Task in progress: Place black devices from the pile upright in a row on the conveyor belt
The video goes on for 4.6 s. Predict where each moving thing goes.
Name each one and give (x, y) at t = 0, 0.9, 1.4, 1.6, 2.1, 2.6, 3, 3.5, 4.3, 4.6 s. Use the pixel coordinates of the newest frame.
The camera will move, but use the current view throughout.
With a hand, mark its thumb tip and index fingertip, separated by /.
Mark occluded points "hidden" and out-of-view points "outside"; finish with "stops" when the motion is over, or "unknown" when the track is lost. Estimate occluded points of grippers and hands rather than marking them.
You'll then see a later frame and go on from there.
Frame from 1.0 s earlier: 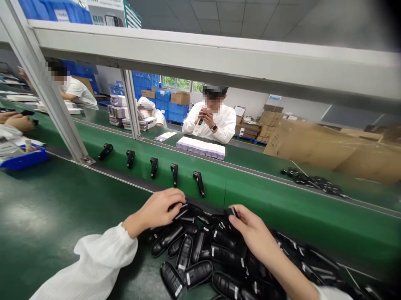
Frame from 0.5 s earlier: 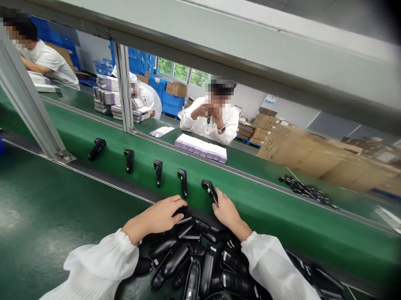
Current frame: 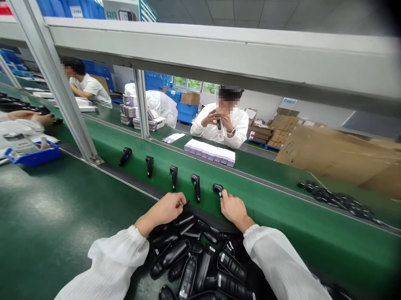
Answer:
black handheld thermometer: (221, 193) outside stops
black handheld thermometer: (197, 187) (210, 193) (215, 194) (219, 195) (275, 240) stops
black handheld thermometer: (174, 177) (174, 177) (174, 177) (174, 177) (174, 177) (216, 192) (224, 194) (232, 202) (248, 205) (256, 211)
left hand: (183, 207)/(186, 207) (189, 222)/(195, 209) (187, 221)/(187, 215) (193, 211)/(182, 211) (212, 208)/(204, 218) (202, 227)/(202, 224) (197, 237)/(202, 230) (206, 217)/(198, 220) (210, 210)/(198, 214) (212, 215)/(199, 219)
right hand: (223, 199)/(224, 194) (215, 200)/(213, 199) (220, 201)/(221, 196) (223, 202)/(224, 196) (202, 222)/(199, 208) (220, 205)/(221, 195) (224, 201)/(228, 191) (229, 207)/(236, 194) (248, 212)/(251, 200) (258, 221)/(256, 205)

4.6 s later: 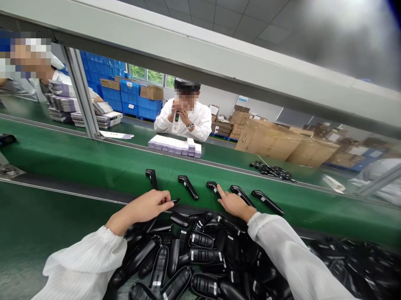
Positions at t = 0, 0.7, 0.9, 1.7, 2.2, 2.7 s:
black handheld thermometer: (215, 190) (240, 190) stops
black handheld thermometer: (188, 187) (188, 187) (188, 187) (216, 189) (225, 189) (234, 193)
small black battery cover: (175, 201) (199, 208) (219, 206) hidden hidden hidden
left hand: (176, 202)/(165, 209) (199, 202)/(187, 213) (220, 203)/(205, 212) (210, 225)/(210, 220) (207, 201)/(205, 207) (203, 211)/(201, 209)
right hand: (220, 200)/(218, 187) (239, 181)/(236, 174) (231, 213)/(219, 197) (224, 198)/(222, 192) (223, 194)/(222, 185) (209, 198)/(205, 194)

